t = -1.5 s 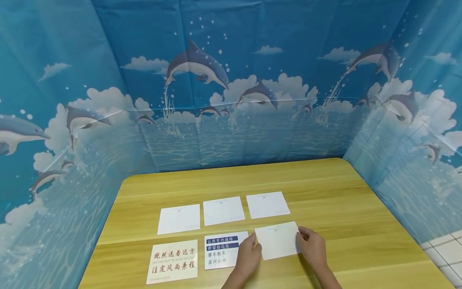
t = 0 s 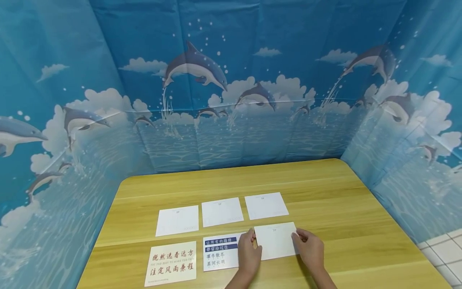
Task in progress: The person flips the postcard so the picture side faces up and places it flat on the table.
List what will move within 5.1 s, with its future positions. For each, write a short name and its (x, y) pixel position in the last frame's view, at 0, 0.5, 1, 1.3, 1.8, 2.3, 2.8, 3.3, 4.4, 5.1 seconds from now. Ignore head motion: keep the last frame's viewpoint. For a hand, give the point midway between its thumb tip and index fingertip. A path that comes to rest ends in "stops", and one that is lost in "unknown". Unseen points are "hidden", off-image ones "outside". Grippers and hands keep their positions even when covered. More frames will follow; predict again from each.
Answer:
green postcard with white back: (277, 241) (278, 240) (279, 240) (279, 240) (281, 239) (282, 239) (283, 242) (285, 247) (288, 260) (289, 265)
left hand: (264, 240) (265, 237) (265, 235) (266, 236) (268, 234) (269, 236) (269, 240) (271, 249) (275, 266) (278, 275)
right hand: (302, 232) (302, 232) (303, 233) (304, 233) (307, 233) (311, 235) (314, 238) (317, 245) (322, 259) (321, 265)

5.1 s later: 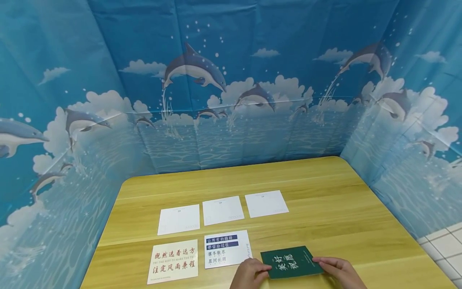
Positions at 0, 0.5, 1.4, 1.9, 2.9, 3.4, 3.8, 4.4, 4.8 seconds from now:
green postcard with white back: (289, 262) (288, 259) (282, 245) (280, 241) stops
left hand: (278, 271) (276, 267) (269, 251) (269, 248) stops
right hand: (321, 261) (319, 259) (311, 243) (309, 240) stops

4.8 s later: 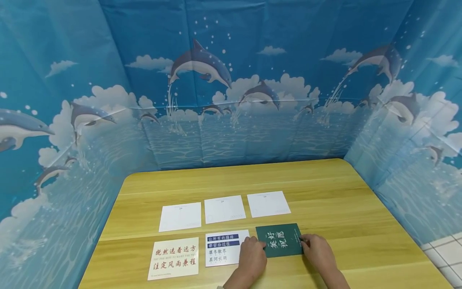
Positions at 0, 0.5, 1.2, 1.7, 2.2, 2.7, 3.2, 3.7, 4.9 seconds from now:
left hand: (270, 247) (257, 233) (214, 223) (180, 219) (164, 218) (163, 216) (164, 215) (165, 216) (168, 217)
right hand: (309, 241) (291, 227) (251, 215) (227, 210) (215, 209) (211, 212) (207, 213) stops

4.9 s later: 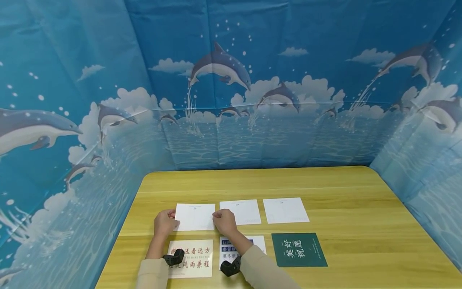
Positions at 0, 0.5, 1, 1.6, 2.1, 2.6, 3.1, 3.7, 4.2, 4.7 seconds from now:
pale pink postcard with small red text and white back: (195, 217) (194, 216) (194, 215) (194, 215) (192, 217) (192, 223) (191, 228) (191, 233) stops
left hand: (183, 217) (183, 212) (183, 211) (182, 213) (179, 216) (177, 222) (178, 228) (177, 236) stops
right hand: (220, 217) (221, 216) (220, 213) (219, 215) (219, 216) (219, 222) (217, 227) (218, 234) stops

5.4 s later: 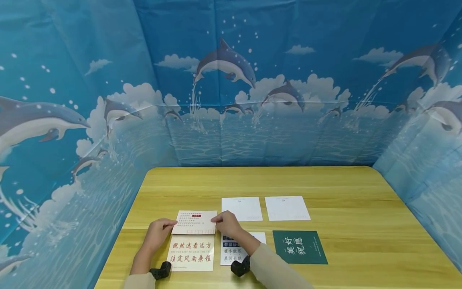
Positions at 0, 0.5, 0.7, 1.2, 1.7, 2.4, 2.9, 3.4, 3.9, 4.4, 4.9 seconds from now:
pale pink postcard with small red text and white back: (195, 222) (196, 216) (196, 215) (197, 213) stops
left hand: (182, 224) (184, 217) (184, 217) (186, 214) (186, 214) (186, 213) (186, 213) (191, 208) (216, 204) (226, 205) (229, 211)
right hand: (221, 224) (222, 219) (223, 217) (222, 214) (222, 214) (221, 214) (221, 216) (225, 211) (239, 208) (257, 204) (268, 207)

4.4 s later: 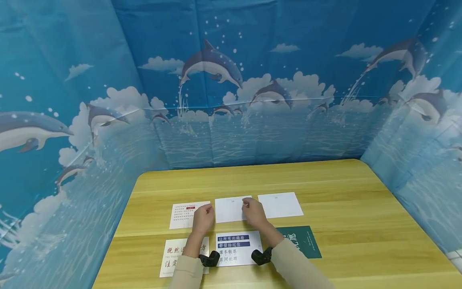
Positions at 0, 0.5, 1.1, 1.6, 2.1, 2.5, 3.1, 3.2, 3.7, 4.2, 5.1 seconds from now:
left hand: (219, 206) (222, 212) (222, 207) (223, 210) (223, 211) (223, 208) (223, 206) (223, 206) (223, 206) (223, 212) (225, 221)
right hand: (250, 203) (261, 206) (260, 206) (260, 206) (260, 206) (261, 206) (261, 204) (260, 204) (260, 206) (261, 207) (263, 215)

